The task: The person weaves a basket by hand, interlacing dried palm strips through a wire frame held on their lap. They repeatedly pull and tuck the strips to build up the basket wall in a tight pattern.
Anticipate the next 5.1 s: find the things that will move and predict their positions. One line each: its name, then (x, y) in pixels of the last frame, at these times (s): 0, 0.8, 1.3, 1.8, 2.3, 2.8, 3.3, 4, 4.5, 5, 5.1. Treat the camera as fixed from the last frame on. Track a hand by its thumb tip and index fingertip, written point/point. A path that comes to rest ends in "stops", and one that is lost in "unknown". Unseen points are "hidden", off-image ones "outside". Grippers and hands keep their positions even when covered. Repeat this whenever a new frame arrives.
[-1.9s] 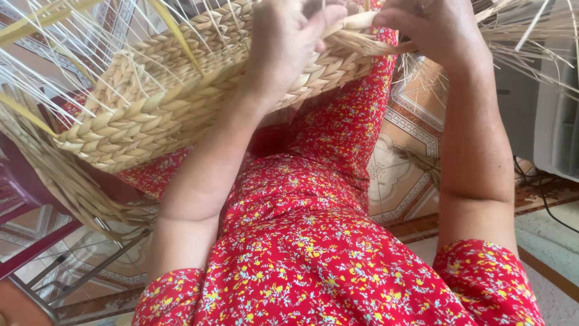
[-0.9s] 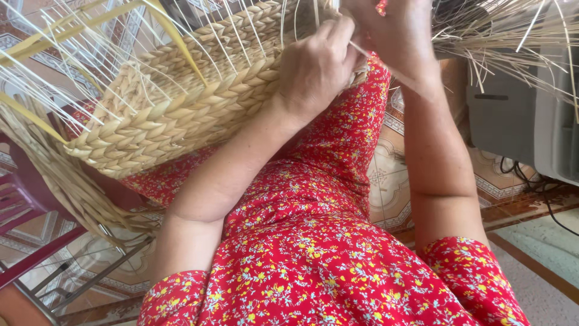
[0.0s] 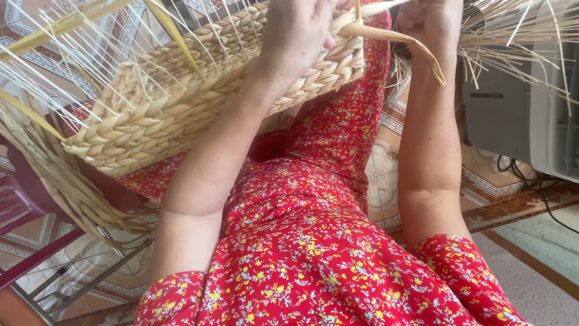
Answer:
woven basket with wire frame: (208, 86) (209, 82) (204, 77) (183, 23) (258, 43) (248, 94) (249, 91) (229, 122) (215, 118) (224, 115) (222, 116)
long dried palm strip: (385, 7) hidden hidden hidden (386, 32) (271, 159) (249, 165) (182, 169) (247, 188) (215, 175) (219, 162)
short dried palm strip: (403, 38) (370, 4) hidden hidden hidden (209, 126) (206, 133) (201, 140) (198, 146) (207, 141) (210, 141)
left hand: outside (341, 13)/(348, 18) outside outside (127, 77)/(109, 66) (159, 158)/(153, 156) (174, 146)/(154, 140) (168, 164)/(159, 160) (183, 135)/(178, 138) (172, 141)/(173, 136) (190, 148)/(191, 141)
right hand: outside outside outside (486, 246)/(483, 242) (460, 280)/(466, 299) (394, 67)/(400, 26) (392, 62)/(385, 26) (209, 154)/(179, 133) (211, 156)/(204, 140) (235, 183)/(226, 165) (234, 165)/(224, 156)

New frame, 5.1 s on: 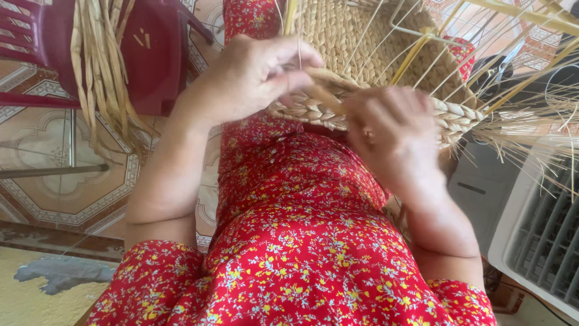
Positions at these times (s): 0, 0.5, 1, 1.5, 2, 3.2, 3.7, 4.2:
woven basket with wire frame: (371, 63) (378, 63) (373, 62) (373, 61) (378, 61) (359, 62) (366, 67) (358, 62)
long dried palm strip: (330, 100) (431, 102) (473, 131) (371, 96) (450, 149) (366, 137) stops
short dried palm strip: (335, 78) (324, 84) (313, 90) (331, 105) (337, 82) hidden hidden hidden
left hand: (313, 72)/(318, 67) (317, 67)/(311, 61) (318, 56)/(314, 56) (322, 62)/(328, 62) (330, 86)/(337, 59) (190, 20)/(201, 11) (106, 68)/(95, 67) unknown
right hand: (339, 110)/(343, 97) (347, 70)/(351, 38) (337, 98)/(340, 83) (374, 97)/(389, 96) (354, 95)/(353, 75) (409, 111)/(412, 95) (436, 126)/(437, 125) (418, 121)/(420, 118)

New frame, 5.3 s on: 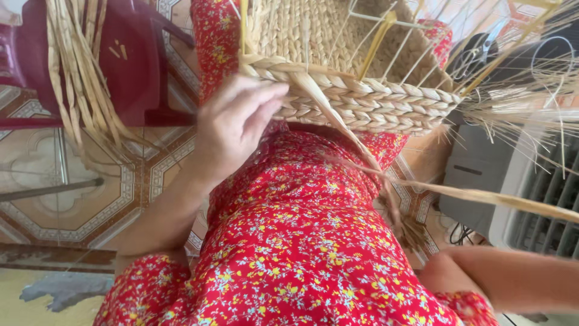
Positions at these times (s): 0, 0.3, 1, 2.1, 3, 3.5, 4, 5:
woven basket with wire frame: (344, 54) (335, 52) (326, 40) (342, 36) (335, 44) (326, 48) stops
long dried palm strip: (348, 134) (337, 126) (328, 132) (342, 41) (458, 105) (444, 115) (410, 103) (354, 84)
long dried palm strip: (470, 195) (479, 171) (407, 103) (317, 93) (353, 157) (324, 106) (457, 90) (347, 130)
left hand: (287, 104)/(289, 91) (305, 66)/(303, 51) (289, 78)/(282, 77) (291, 65)/(287, 68) (304, 76)/(304, 78) (285, 64)/(282, 47) (326, 86)/(327, 76) (327, 68)/(324, 71)
right hand: (495, 118)/(497, 105) (422, 125)/(437, 116) (301, 75)/(306, 60) (329, 85)/(325, 56) (347, 102)/(365, 79) (339, 116)/(363, 97) (344, 88)/(343, 80) (347, 102)/(368, 77)

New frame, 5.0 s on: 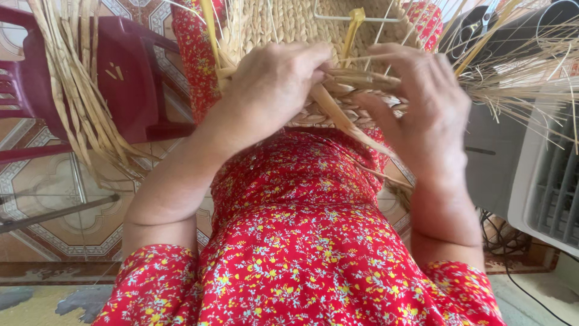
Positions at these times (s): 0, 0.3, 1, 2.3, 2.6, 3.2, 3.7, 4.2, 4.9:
woven basket with wire frame: (330, 45) (332, 45) (326, 49) (325, 45) (330, 47) (332, 51) (315, 51) (311, 49) (315, 52)
long dried palm strip: (362, 80) (368, 85) hidden (277, 60) (384, 47) (442, 99) (408, 94) (447, 166) (383, 121)
long dried palm strip: (353, 131) (355, 131) (367, 84) (355, 106) (383, 112) (404, 137) (473, 72) (481, 92) (454, 90)
left hand: (330, 66)/(328, 70) (334, 66)/(332, 63) (335, 85)/(342, 72) (337, 69)/(331, 59) (332, 70)/(340, 60) (316, 57)/(328, 35) (350, 76)/(354, 73) (354, 72)/(350, 71) (369, 73)/(366, 65)
right hand: (353, 101)/(373, 74) (371, 94)/(392, 90) (390, 85)/(397, 83) (367, 60)/(359, 32) (433, 15)/(426, 15) (498, 100)/(484, 93) (483, 83)/(447, 70) (373, 100)/(373, 90) (380, 122)/(395, 108)

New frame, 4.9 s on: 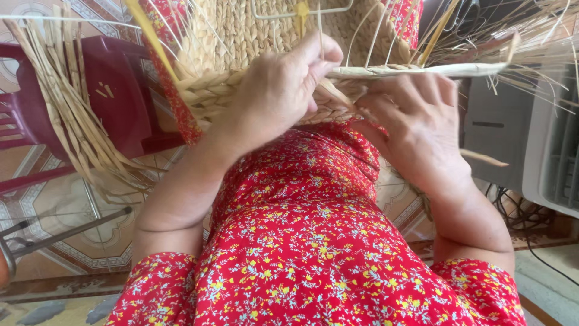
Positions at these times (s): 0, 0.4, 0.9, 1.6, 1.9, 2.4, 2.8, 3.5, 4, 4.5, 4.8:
long dried palm strip: (362, 110) (406, 38) (409, 41) (396, 38) (457, 72) (444, 50) (452, 53) (368, 90) (391, 107) (390, 113) (410, 81)
long dried palm strip: (425, 71) (474, 99) (367, 82) (365, 90) (395, 107) (381, 111) (384, 101) (407, 38) (406, 87) (415, 82) (460, 79)
left hand: (338, 63)/(335, 56) (344, 68)/(333, 68) (348, 71)/(341, 63) (353, 72)/(359, 63) (350, 68)/(360, 65) (343, 78)/(336, 54) (360, 60)/(357, 51) (355, 63)/(352, 57) (376, 67)/(383, 63) (359, 76)/(355, 52) (381, 87)/(379, 65)
right hand: (360, 112)/(372, 96) (363, 75)/(371, 72) (365, 86)/(369, 75) (372, 93)/(373, 47) (425, 76)/(421, 75) (395, 128)/(410, 121) (395, 104)/(401, 99) (410, 71)/(407, 64) (424, 106)/(438, 102) (401, 118)/(423, 106) (424, 92)/(426, 83)

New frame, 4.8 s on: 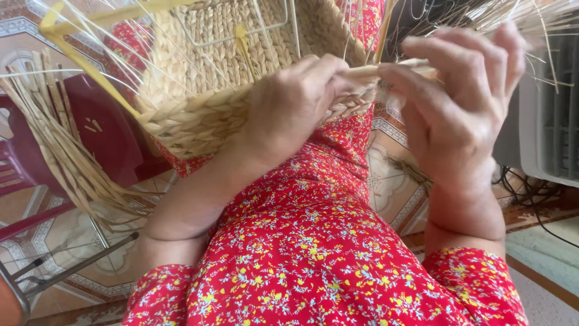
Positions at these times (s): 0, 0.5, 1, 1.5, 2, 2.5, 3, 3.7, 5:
long dried palm strip: (371, 74) (379, 37) (386, 65) (412, 54) (399, 84) (389, 108) (388, 106) hidden hidden
long dried palm strip: (416, 65) (348, 101) (373, 101) (371, 98) (443, 73) (404, 50) (392, 65) hidden hidden
left hand: (346, 83)/(338, 63) (333, 75)/(330, 65) (351, 71)/(355, 62) (341, 88)/(342, 53) (354, 71)/(345, 66) (363, 59)/(356, 55) (350, 66)/(346, 48) (364, 78)/(350, 72) (395, 52)/(386, 30)
right hand: (385, 84)/(384, 74) (363, 76)/(365, 74) (395, 69)/(409, 58) (375, 103)/(386, 90) (365, 46)/(376, 36) (399, 65)/(412, 30) (408, 64)/(413, 58) (376, 45)/(369, 34) (384, 33)/(385, 30)

